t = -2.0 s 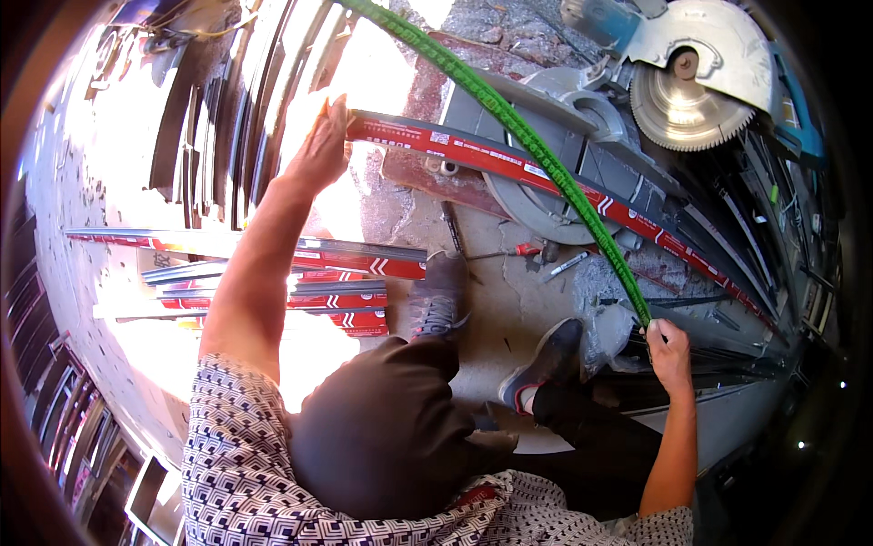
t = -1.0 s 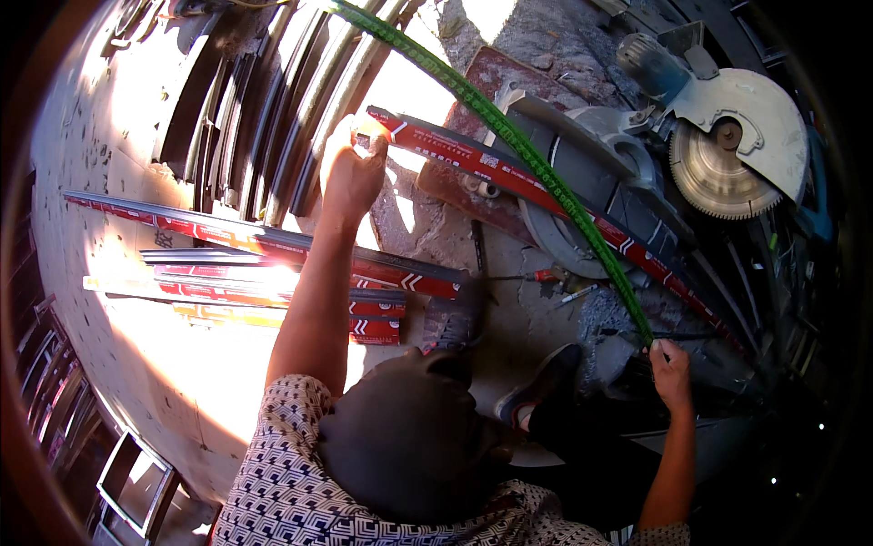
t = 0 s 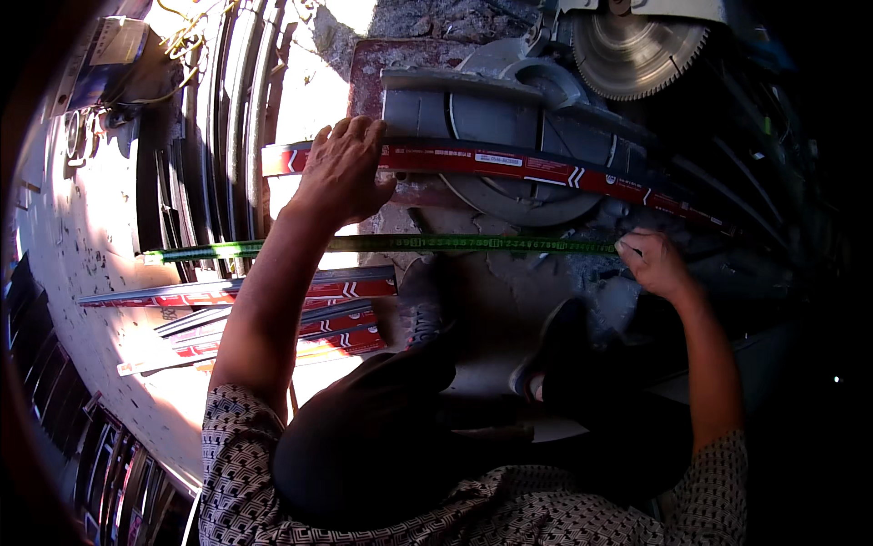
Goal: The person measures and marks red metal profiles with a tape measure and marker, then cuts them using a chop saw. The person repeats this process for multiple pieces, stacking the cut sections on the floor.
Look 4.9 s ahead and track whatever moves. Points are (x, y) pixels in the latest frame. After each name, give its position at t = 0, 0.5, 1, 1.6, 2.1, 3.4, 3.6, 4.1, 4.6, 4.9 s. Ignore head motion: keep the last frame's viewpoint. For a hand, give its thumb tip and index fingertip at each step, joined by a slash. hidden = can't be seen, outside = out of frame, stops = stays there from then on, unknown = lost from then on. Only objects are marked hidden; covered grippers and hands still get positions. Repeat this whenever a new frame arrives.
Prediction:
red metal profile: (525, 165) (494, 163) (456, 149) (426, 149) (405, 149) (532, 150) (544, 162) (544, 163) (525, 161) (519, 158)
green tape measure: (443, 242) (401, 257) (400, 250) (392, 246) (396, 178) (452, 151) (455, 160) (456, 161) (429, 159) (426, 158)
left hand: (389, 170)/(384, 121) (383, 147)/(378, 141) (289, 148)/(288, 143) (230, 173)/(227, 146) (309, 170)/(292, 119) (304, 155)/(306, 133) (298, 157)/(296, 147) (287, 163)/(290, 147) (262, 163)/(261, 143) (262, 160)/(259, 143)
right hand: (624, 246)/(630, 253) (612, 250)/(621, 257) (619, 249)/(626, 254) (609, 238)/(617, 244) (620, 207)/(628, 216) (607, 176)/(614, 189) (596, 181)/(605, 194) (597, 182)/(605, 193) (565, 172)/(572, 182) (560, 170)/(568, 176)

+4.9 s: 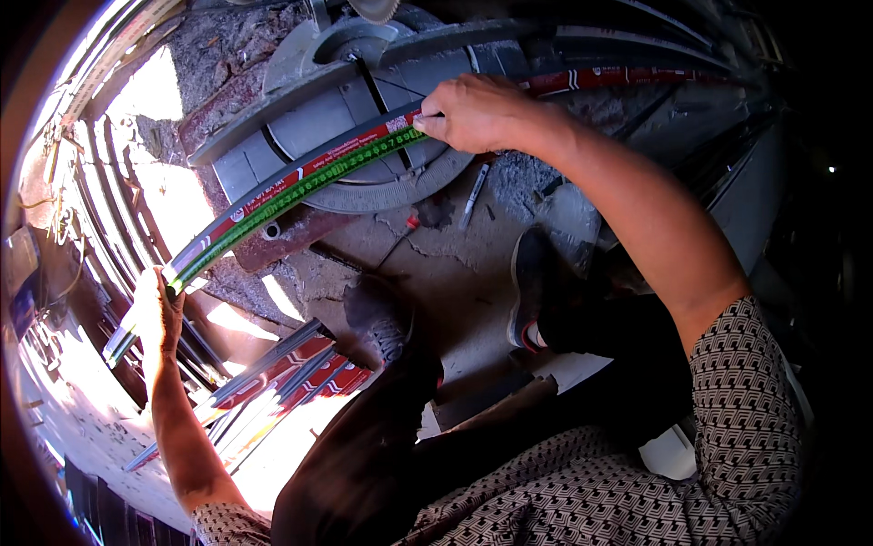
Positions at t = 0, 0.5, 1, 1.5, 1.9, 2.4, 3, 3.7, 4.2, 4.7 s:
red metal profile: (396, 123) (392, 118) (393, 119) (393, 118) (367, 133) (327, 155) (395, 118) stops
green tape measure: (289, 195) (302, 181) (303, 183) (302, 183) (257, 216) (257, 215) (346, 158) (304, 180) stops
left hand: (173, 282)/(161, 272) (173, 282)/(160, 272) (172, 285)/(164, 277) (175, 282)/(165, 274) (198, 282)/(176, 250) (203, 280)/(181, 249) (330, 184)/(327, 154) (428, 178)/(413, 118) stops
right hand: (422, 122)/(439, 120) (443, 112)/(456, 99) (443, 113)/(456, 103) (443, 114)/(455, 103) (447, 109)/(464, 101) (450, 108)/(467, 100) (439, 111)/(457, 103) (437, 109)/(454, 97) (438, 110)/(452, 95) (440, 99)/(452, 77)

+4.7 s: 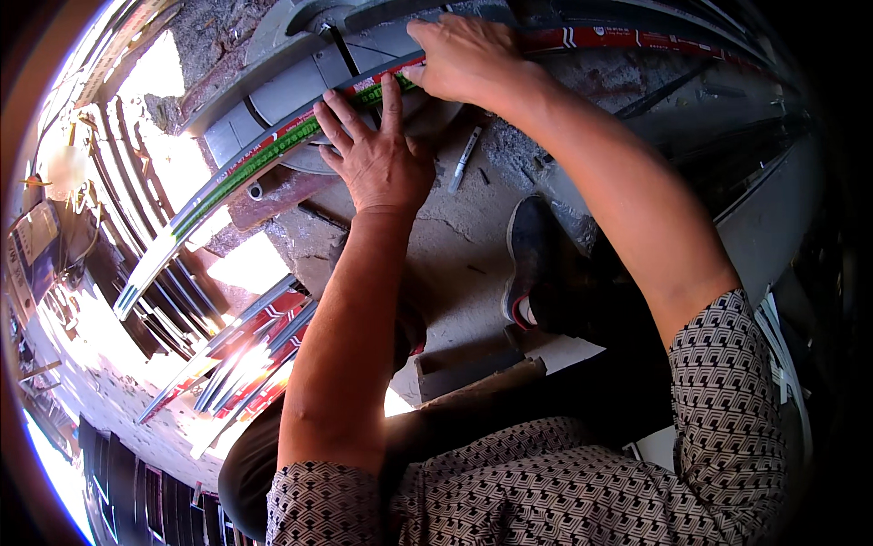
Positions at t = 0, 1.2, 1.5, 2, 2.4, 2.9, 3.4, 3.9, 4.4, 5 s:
white marker pen: (467, 156) (495, 123) (465, 113) (494, 67) (424, 30) (408, 46) stops
clear marker cap: (456, 180) (463, 147) (425, 135) (418, 136) (418, 137) (418, 136) (418, 136) (418, 136) hidden hidden
right hand: (415, 59)/(428, 37) (481, 130)/(484, 141) (452, 120)/(457, 117) (465, 73)/(471, 73) (408, 50)/(405, 38) (399, 68)/(396, 55) stops

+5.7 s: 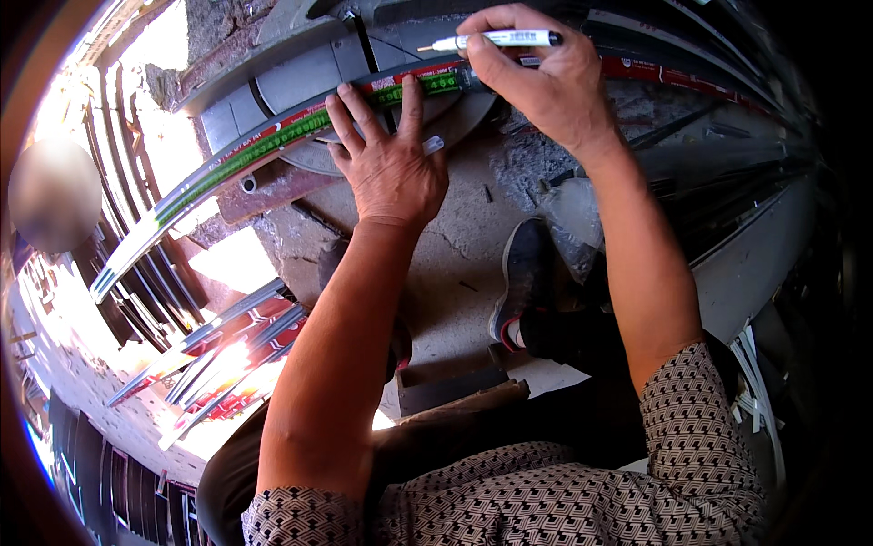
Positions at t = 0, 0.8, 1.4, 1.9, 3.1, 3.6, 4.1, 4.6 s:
red metal profile: (385, 79) (383, 80) (382, 81) (379, 80) (393, 87) (392, 82) (366, 53) (362, 53)
green tape measure: (295, 130) (298, 130) (293, 129) (282, 138) (367, 251) stops
white marker pen: (498, 40) (458, 125) (495, 170) (472, 167) stops
clear marker cap: (432, 145) (426, 147) (472, 181) (457, 185) stops
left hand: (433, 145)/(414, 81) (438, 140)/(410, 80) (422, 150)/(409, 77) (420, 150)/(408, 78) (213, 180)/(203, 173) (201, 169)/(196, 170) (183, 141)/(180, 146) (183, 142)/(180, 145)
right hand: (465, 48)/(465, 43) (440, 134)/(443, 131) (483, 160)/(484, 182) (456, 83)/(481, 45) (440, 220)/(450, 206) (561, 77)/(555, 93) (566, 41)/(557, 59) (562, 40)/(553, 56)

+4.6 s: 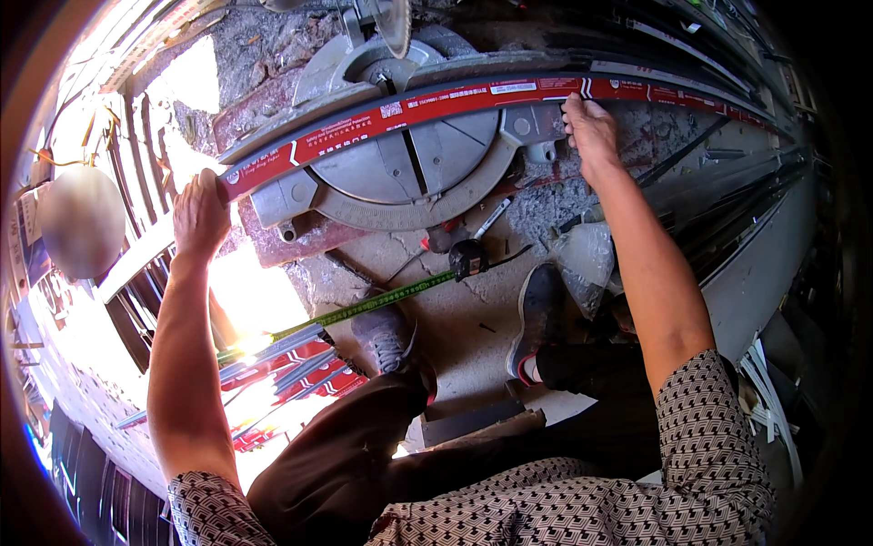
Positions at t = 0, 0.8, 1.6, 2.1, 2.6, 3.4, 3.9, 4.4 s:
chop saw with blue handle: (391, 23) (391, 23) (391, 23) (391, 23) (391, 23) hidden hidden (435, 138)
right hand: (568, 94)/(560, 109) (566, 92)/(590, 84) (538, 100)/(552, 48) stops

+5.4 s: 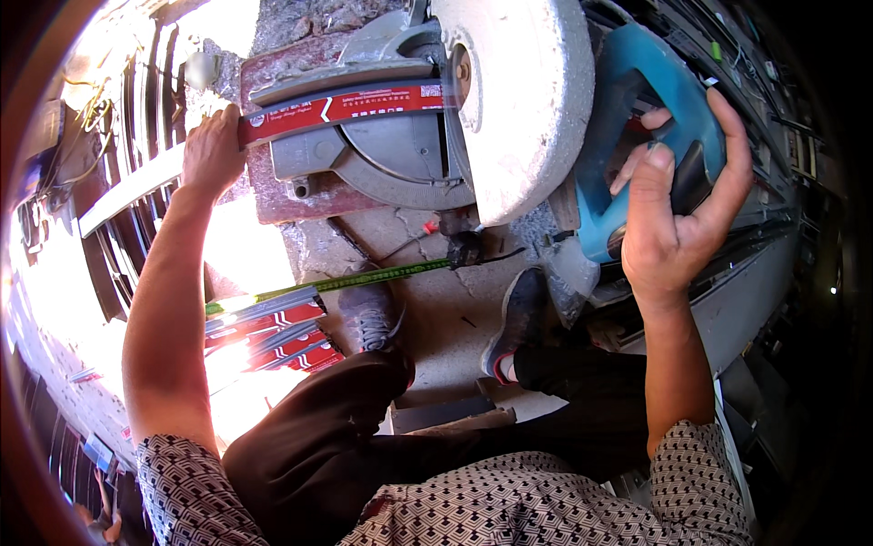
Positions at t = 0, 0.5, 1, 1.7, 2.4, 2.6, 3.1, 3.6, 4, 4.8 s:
left hand: (239, 134)/(236, 123) (252, 131)/(254, 118) stops
right hand: (654, 153)/(709, 101) (655, 150)/(711, 99) (658, 149)/(713, 94) (659, 148)/(714, 95) (658, 149)/(714, 94) (661, 143)/(715, 86) (657, 147)/(712, 95) (652, 152)/(704, 101) (650, 152)/(703, 103) (636, 154)/(691, 102)

